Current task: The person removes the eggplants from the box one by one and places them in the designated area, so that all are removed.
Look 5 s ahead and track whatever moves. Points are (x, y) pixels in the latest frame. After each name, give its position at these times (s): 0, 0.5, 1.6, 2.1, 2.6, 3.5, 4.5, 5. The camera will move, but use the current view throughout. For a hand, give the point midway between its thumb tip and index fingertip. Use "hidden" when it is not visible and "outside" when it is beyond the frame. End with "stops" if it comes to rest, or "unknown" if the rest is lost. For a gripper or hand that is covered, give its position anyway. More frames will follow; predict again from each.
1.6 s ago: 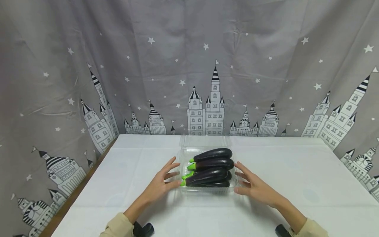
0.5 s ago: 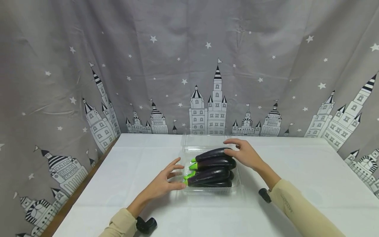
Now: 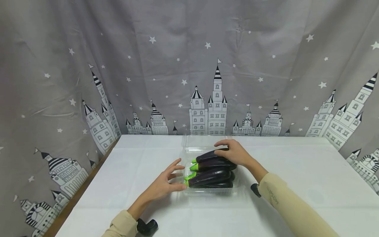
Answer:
dark purple eggplant: (215, 155) (214, 155) (214, 154) (215, 149) (219, 149) (224, 151) (239, 158) (247, 164)
right hand: (207, 149) (206, 151) (207, 151) (210, 147) (213, 148) (216, 149) (229, 156) (234, 160)

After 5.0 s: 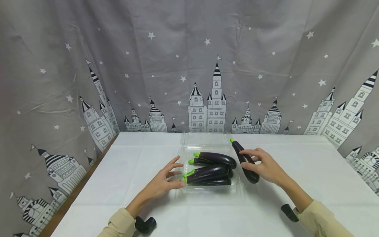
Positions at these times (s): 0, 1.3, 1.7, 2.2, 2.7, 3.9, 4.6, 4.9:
dark purple eggplant: (246, 162) (250, 177) stops
right hand: (233, 158) (237, 171) (237, 172) (237, 170) (238, 168) (238, 163) (221, 155) (209, 152)

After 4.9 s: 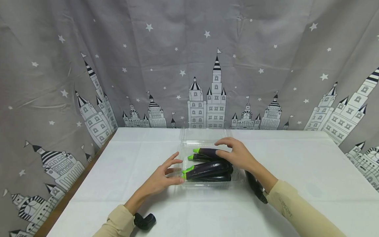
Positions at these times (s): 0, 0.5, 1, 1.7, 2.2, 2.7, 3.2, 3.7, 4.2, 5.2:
dark purple eggplant: (217, 154) (217, 154) (217, 153) (217, 153) (217, 151) (220, 147) (224, 149) (228, 154) (231, 156) (252, 161)
right hand: (208, 148) (203, 152) (203, 152) (204, 152) (204, 151) (208, 147) (212, 150) (216, 152) (218, 155) (240, 156)

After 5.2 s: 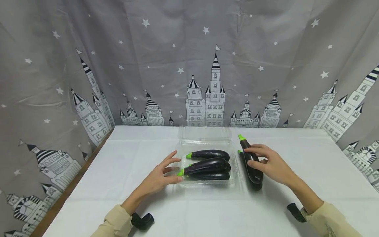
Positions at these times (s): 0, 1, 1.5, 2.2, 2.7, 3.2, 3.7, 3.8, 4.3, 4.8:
dark purple eggplant: (251, 160) (264, 168) (265, 170) (263, 173) (265, 173) (267, 173) (265, 173) (265, 172) (265, 172) (261, 171)
right hand: (238, 155) (250, 162) stops

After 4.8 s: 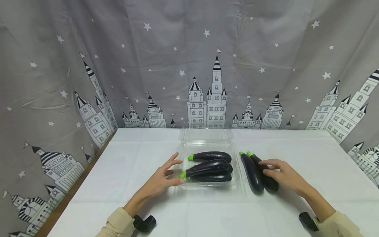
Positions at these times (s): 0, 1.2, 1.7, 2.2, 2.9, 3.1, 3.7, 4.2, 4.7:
right hand: (253, 166) (245, 164) (234, 166) (225, 167) (211, 166) (205, 165) (195, 168) (196, 170) (196, 171)

